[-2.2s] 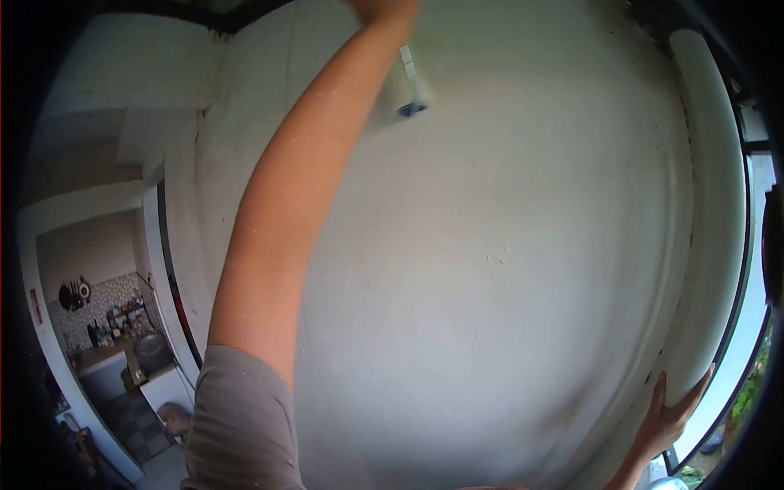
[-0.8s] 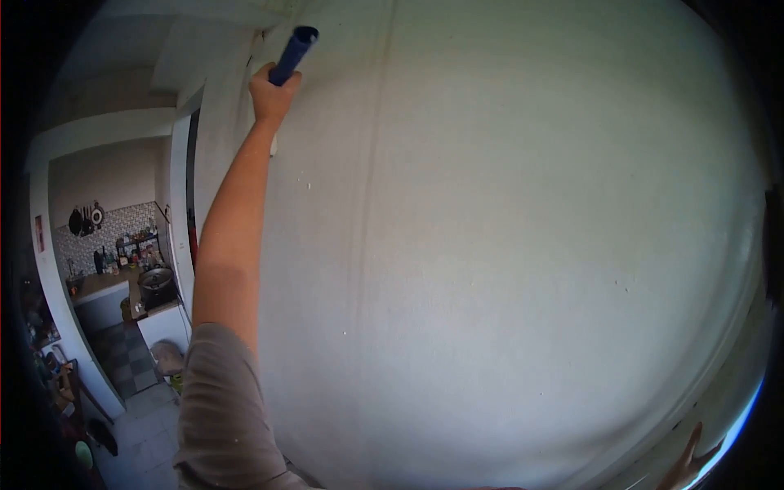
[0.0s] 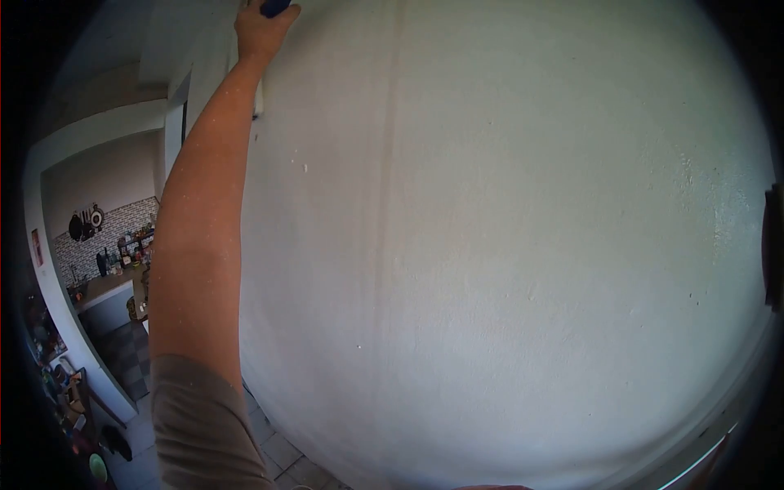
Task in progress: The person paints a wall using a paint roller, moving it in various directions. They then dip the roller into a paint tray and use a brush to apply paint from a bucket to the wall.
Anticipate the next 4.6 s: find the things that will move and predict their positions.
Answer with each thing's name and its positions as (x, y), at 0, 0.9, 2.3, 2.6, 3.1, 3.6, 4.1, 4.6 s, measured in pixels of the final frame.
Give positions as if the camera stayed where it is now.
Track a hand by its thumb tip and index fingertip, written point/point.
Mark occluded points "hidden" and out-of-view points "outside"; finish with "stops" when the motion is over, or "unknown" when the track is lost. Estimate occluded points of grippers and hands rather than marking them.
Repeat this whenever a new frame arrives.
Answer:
paint roller with blue handle: (261, 80) (381, 16) (400, 69) (446, 87) (367, 88) (214, 238) (305, 462) (354, 455)
left hand: (286, 5)/(274, 15) outside outside outside/(279, 12) (207, 58)/(216, 85) (190, 152)/(185, 170) (317, 477)/(306, 472) outside

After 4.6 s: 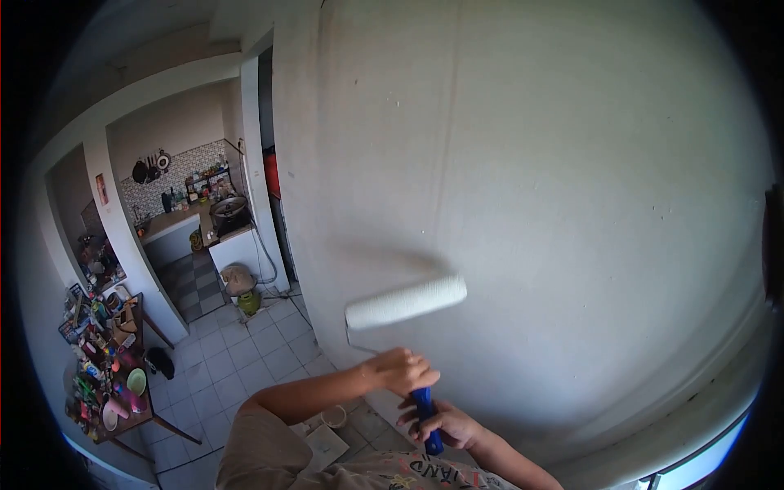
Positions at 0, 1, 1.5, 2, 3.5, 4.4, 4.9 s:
paint roller with blue handle: (404, 306) (369, 31) (363, 34) (367, 29) (358, 38) (503, 220) (668, 126)
left hand: (423, 380)/(420, 374) (237, 463)/(219, 450) (216, 469)/(199, 458) (194, 486)/(180, 476) outside (276, 375)/(272, 365) (296, 354)/(298, 343)
right hand: (421, 433)/(404, 411) (346, 76)/(352, 87) (328, 77)/(336, 82) (325, 75)/(333, 80) (332, 82)/(340, 82) (484, 347)/(485, 349) (648, 282)/(687, 250)

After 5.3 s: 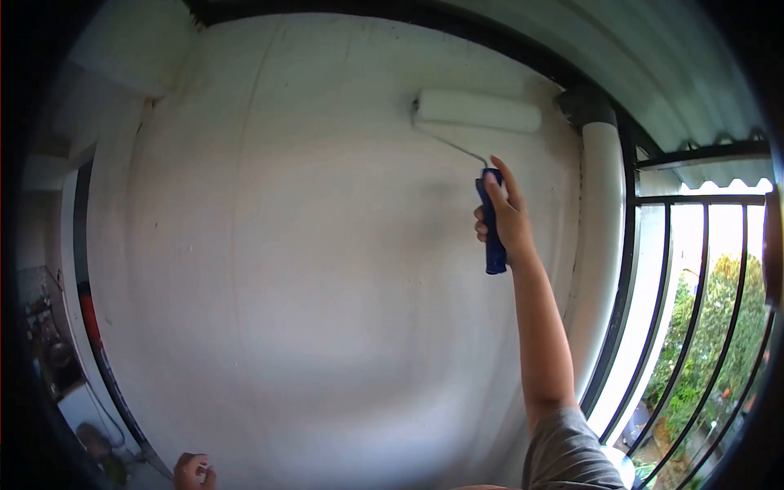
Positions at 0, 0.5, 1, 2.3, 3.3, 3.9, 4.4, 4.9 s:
paint roller with blue handle: (477, 115) (470, 80) (467, 91) (447, 208) (365, 63) (373, 40) (365, 37) (369, 47)
left hand: (210, 469)/(205, 458) (268, 447)/(267, 435) (274, 441)/(275, 430) (405, 412)/(388, 367) (359, 137)/(356, 151) (351, 75)/(344, 92) (342, 73)/(336, 88) (338, 86)/(325, 102)
right hand: (496, 174)/(497, 162) (461, 120)/(465, 112) (446, 115)/(447, 118) (423, 289)/(424, 275) (344, 100)/(353, 79) (337, 75)/(342, 73) (324, 72)/(330, 68) (334, 77)/(337, 75)

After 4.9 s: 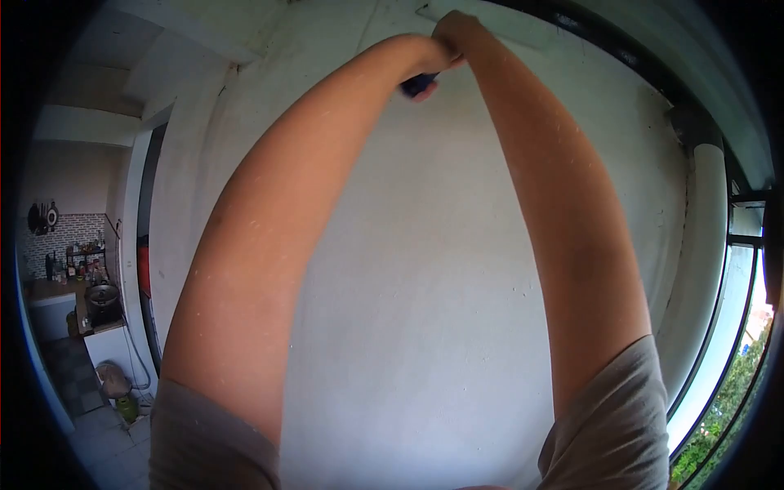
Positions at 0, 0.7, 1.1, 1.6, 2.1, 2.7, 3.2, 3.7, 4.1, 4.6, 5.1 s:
paint roller with blue handle: (490, 24) (494, 30) (459, 123) (453, 37) (459, 23) (444, 26) (387, 17) (414, 16) (383, 121) (350, 391) (205, 343)
left hand: (460, 57)/(446, 72) (464, 70)/(442, 90) (415, 230)/(395, 240) (433, 97)/(413, 110) (424, 56)/(411, 81) (407, 70)/(396, 96) (411, 56)/(398, 76) (376, 76)/(368, 93) (345, 226)/(329, 239) (324, 477)/(315, 480) (266, 437)/(277, 445)
right hand: (447, 54)/(450, 53) (446, 63)/(449, 61) (399, 188)/(408, 158) (410, 88)/(415, 89) (408, 56)/(415, 51) (392, 56)/(397, 49) (393, 39)/(399, 31) (371, 43)/(380, 40) (322, 200)/(335, 176) outside/(410, 467) (598, 482)/(605, 467)

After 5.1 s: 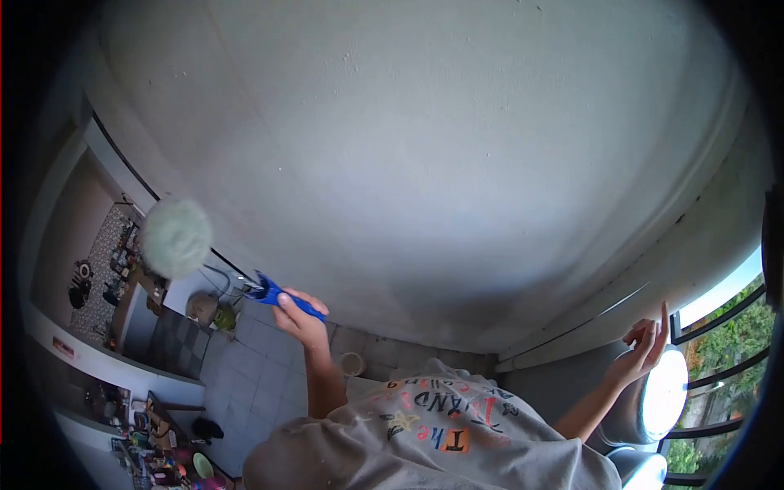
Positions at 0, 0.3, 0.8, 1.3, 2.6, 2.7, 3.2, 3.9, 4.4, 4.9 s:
paint roller with blue handle: (181, 241) (92, 238) (241, 216) (347, 209) (388, 251) (383, 226) (352, 223) (415, 268) (432, 237) (430, 201)
left hand: (278, 294)/(297, 294) (214, 286)/(232, 285) (232, 140)/(232, 166) (355, 297)/(349, 303) (378, 332)/(368, 338) (378, 318)/(368, 324) (375, 245)/(365, 260) (395, 350)/(382, 358) (386, 342)/(380, 354) (387, 338)/(384, 349)
right hand: (657, 328)/(667, 304) (650, 328)/(677, 320) (651, 281)/(700, 288) (655, 278)/(696, 295) (658, 277)/(694, 299) (658, 277)/(694, 298) (657, 279)/(692, 297) (653, 279)/(690, 298) (660, 286)/(694, 302) (658, 285)/(690, 304)

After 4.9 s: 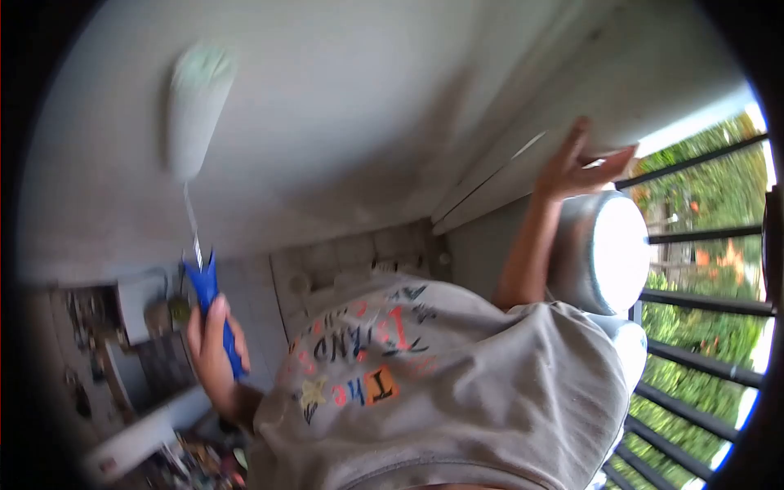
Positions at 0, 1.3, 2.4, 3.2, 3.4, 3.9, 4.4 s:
paint roller with blue handle: (196, 120) (231, 341) (246, 331) (248, 316) (251, 320) (274, 334) (209, 348)
left hand: (216, 299)/(225, 309) (267, 356)/(279, 365) (269, 340)/(287, 352) (245, 338)/(244, 351) (246, 340)/(243, 352) (274, 350)/(273, 356) (241, 391)/(245, 393)
right hand: (580, 118)/(637, 146) (284, 68)/(328, 47) (236, 13)/outside (485, 3)/outside (490, 60)/(528, 59) (550, 108)/(598, 140) (593, 105)/(638, 142)

